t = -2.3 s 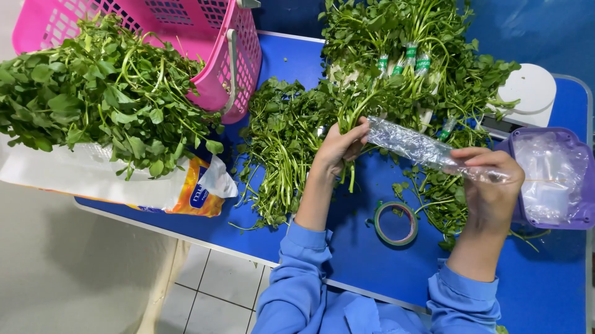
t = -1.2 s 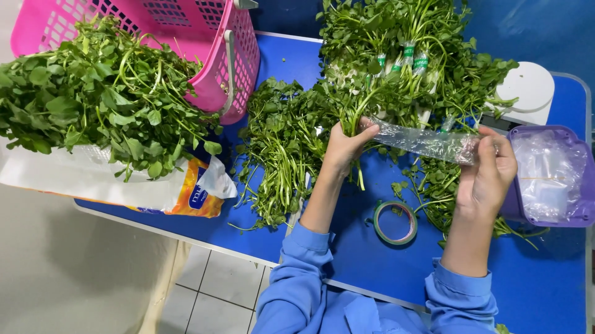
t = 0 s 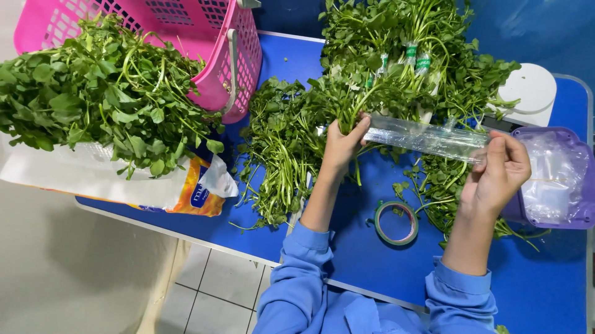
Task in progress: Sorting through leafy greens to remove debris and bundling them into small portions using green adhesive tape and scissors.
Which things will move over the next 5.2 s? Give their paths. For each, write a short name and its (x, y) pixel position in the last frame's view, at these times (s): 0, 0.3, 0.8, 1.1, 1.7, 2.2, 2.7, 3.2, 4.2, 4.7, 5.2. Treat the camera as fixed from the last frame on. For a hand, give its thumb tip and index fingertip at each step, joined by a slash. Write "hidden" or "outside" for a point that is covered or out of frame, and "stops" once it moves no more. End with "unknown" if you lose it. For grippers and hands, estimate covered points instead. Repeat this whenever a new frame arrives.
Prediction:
bunch of leafy greens: (351, 102) (354, 103) (371, 106) (386, 110) (380, 111) (377, 112) (377, 114) (374, 113) (381, 113) (379, 112) (382, 116)
clear plastic strip: (426, 139) (429, 139) (454, 140) (458, 149) (465, 167) (419, 192) (444, 179) (443, 174) (382, 184) (397, 187) (469, 132)
left hand: (367, 119)/(369, 117) (372, 120)/(372, 118) (387, 121)/(387, 121) (401, 122)/(398, 128) (400, 128)/(395, 139) (385, 123)/(394, 127) (395, 127)/(402, 128) (385, 124)/(384, 121) (405, 137)/(406, 128) (409, 142)/(408, 126) (407, 150)/(409, 140)
right hand: (497, 136)/(494, 134) (505, 137)/(498, 136) (431, 146)/(427, 120) (417, 141)/(412, 136) (426, 139)/(428, 137) (413, 141)/(415, 132) (392, 146)/(390, 143) (390, 147)/(389, 147) (405, 147)/(404, 154) (407, 144)/(403, 147) (424, 142)/(424, 140)

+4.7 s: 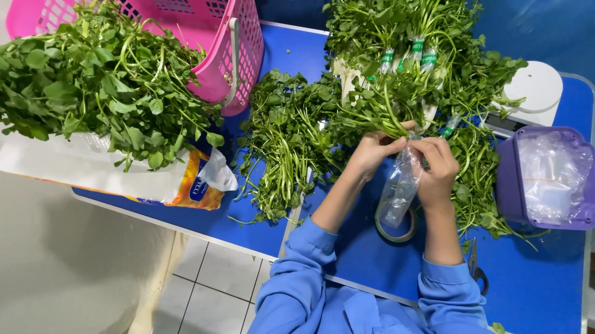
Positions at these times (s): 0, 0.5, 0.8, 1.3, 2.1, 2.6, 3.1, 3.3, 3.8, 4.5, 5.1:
bunch of leafy greens: (383, 108) (386, 111) (389, 115) (388, 115) (384, 108) (374, 109) (364, 111) (357, 109) (366, 108) (381, 118) (375, 114)
clear plastic strip: (400, 184) (475, 130) (483, 117) (475, 115) (391, 179) (383, 174) (383, 168) (387, 155) (400, 144) (407, 163) (422, 128)
left hand: (413, 139)/(412, 122) (411, 146)/(412, 137) (423, 151)/(418, 144) (424, 147)/(411, 157) (405, 139)/(400, 139) (401, 133)/(395, 137) (406, 132)/(397, 123) (398, 125)/(385, 112) (399, 136)/(391, 122) (400, 165)/(402, 140) (389, 157)/(396, 131)
right hand: (412, 141)/(407, 144) (429, 139)/(429, 137) (432, 140)/(431, 135) (440, 137)/(438, 126) (409, 151)/(399, 143) (413, 150)/(393, 146) (412, 156)/(391, 153) (413, 159)/(411, 149) (421, 148)/(365, 170) (398, 145)/(394, 152) (426, 122)/(419, 125)

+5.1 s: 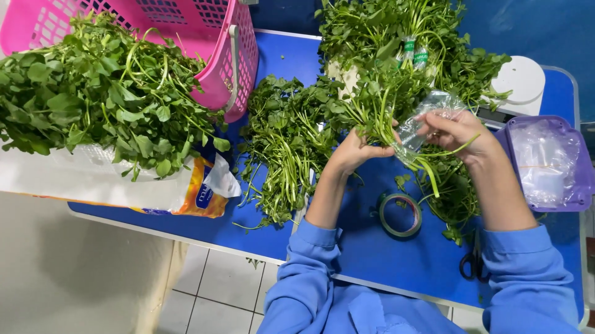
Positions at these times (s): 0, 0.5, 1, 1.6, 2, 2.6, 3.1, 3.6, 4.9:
bunch of leafy greens: (377, 111) (376, 110) (372, 109) (357, 106) (358, 108) (356, 107) (355, 108) (359, 108) (372, 107)
clear plastic strip: (423, 122) (418, 123) (417, 122) (389, 141) (396, 139) (395, 139) (396, 137) (402, 136) (399, 152)
left hand: (394, 152)/(399, 126) (393, 146)/(396, 130) (394, 135)/(394, 130) (389, 123)/(377, 114) (396, 126)/(387, 119) (395, 122)/(383, 112) (395, 123)/(383, 112) (400, 125)/(392, 116) (393, 133)/(393, 127)
right hand: (426, 117)/(418, 120) (428, 109)/(420, 107) (432, 114)/(426, 114) (390, 152)/(382, 149) (400, 155)/(391, 150) (403, 161)/(388, 152) (391, 159)/(386, 150) (396, 159)/(389, 152) (462, 119)/(392, 134)

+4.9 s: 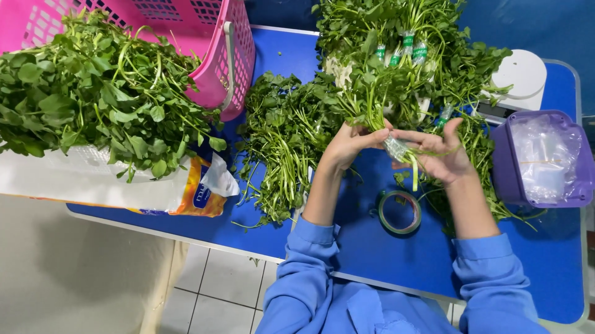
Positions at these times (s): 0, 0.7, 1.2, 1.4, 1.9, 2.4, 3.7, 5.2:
bunch of leafy greens: (370, 104) (395, 113) (397, 111) (393, 108) (383, 105) (375, 101) (371, 101) (360, 109)
clear plastic strip: (398, 149) (412, 163) (415, 156) (416, 146) (414, 137) (407, 132) (401, 137) (409, 128)
left hand: (391, 131)/(392, 124) (416, 149)/(417, 136) (419, 143)/(415, 139) (418, 140)/(415, 135) (400, 133)/(383, 145) (392, 124)/(398, 133) (392, 125)/(383, 118) (405, 126)/(394, 116)
right hand: (461, 115)/(391, 132) (409, 145)/(409, 140) (410, 133)/(409, 127) (416, 123)/(416, 124) (423, 118)/(420, 123) (423, 135)/(413, 108) (404, 126)/(404, 126) (406, 142)/(403, 140)

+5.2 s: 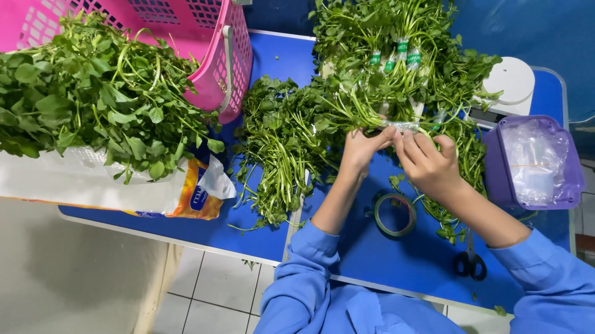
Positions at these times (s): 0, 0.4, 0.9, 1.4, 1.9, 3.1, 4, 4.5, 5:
bunch of leafy greens: (355, 109) (353, 109) (356, 107) (360, 110) (366, 113) (385, 131) (382, 124) (383, 119) (387, 121)
clear plastic strip: (403, 127) (399, 126) (403, 128) (406, 129) (413, 129) (416, 133) (403, 132) (405, 132) (408, 137)
left hand: (400, 125)/(388, 116) (402, 127)/(388, 120) (402, 129)/(389, 119) (404, 134)/(392, 121) (411, 133)/(394, 121) (418, 152)/(424, 120) (404, 136)/(410, 123) (407, 138)/(413, 118) (414, 141)/(419, 138)
right hand: (400, 140)/(397, 138) (400, 140)/(394, 140) (402, 149)/(399, 143) (424, 139)/(409, 136) (418, 134)/(419, 140) (417, 139)/(419, 142) (400, 145)/(400, 147) (406, 140)/(407, 144) (414, 141)/(418, 150)

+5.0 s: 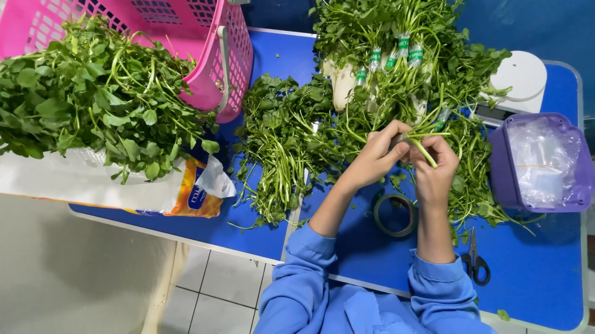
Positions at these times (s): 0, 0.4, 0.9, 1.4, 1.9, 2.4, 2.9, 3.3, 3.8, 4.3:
bunch of leafy greens: (383, 121) (378, 138) (378, 133) (367, 129) (397, 93) (396, 91) (444, 71) (443, 55) (410, 71) (400, 85)
clear plastic strip: (404, 137) (408, 136) (413, 138) (397, 118) hidden hidden hidden hidden (413, 117) (399, 129)
left hand: (409, 142)/(416, 138) (413, 144)/(415, 125) (418, 146)/(421, 122) (394, 126)/(397, 103) (469, 86)/(475, 85) (421, 39)/(464, 21) (453, 27)/(476, 23) (495, 24)/(504, 25) (427, 137)/(431, 128) (405, 172)/(417, 141)
right hand: (412, 141)/(416, 150) (419, 135)/(419, 140) (417, 140)/(421, 141) (419, 152)/(424, 139) (399, 203)/(394, 194) (386, 190)/(385, 178) (344, 129)/(364, 108) (341, 153)/(350, 151) (396, 163)/(391, 155) (411, 135)/(406, 148)

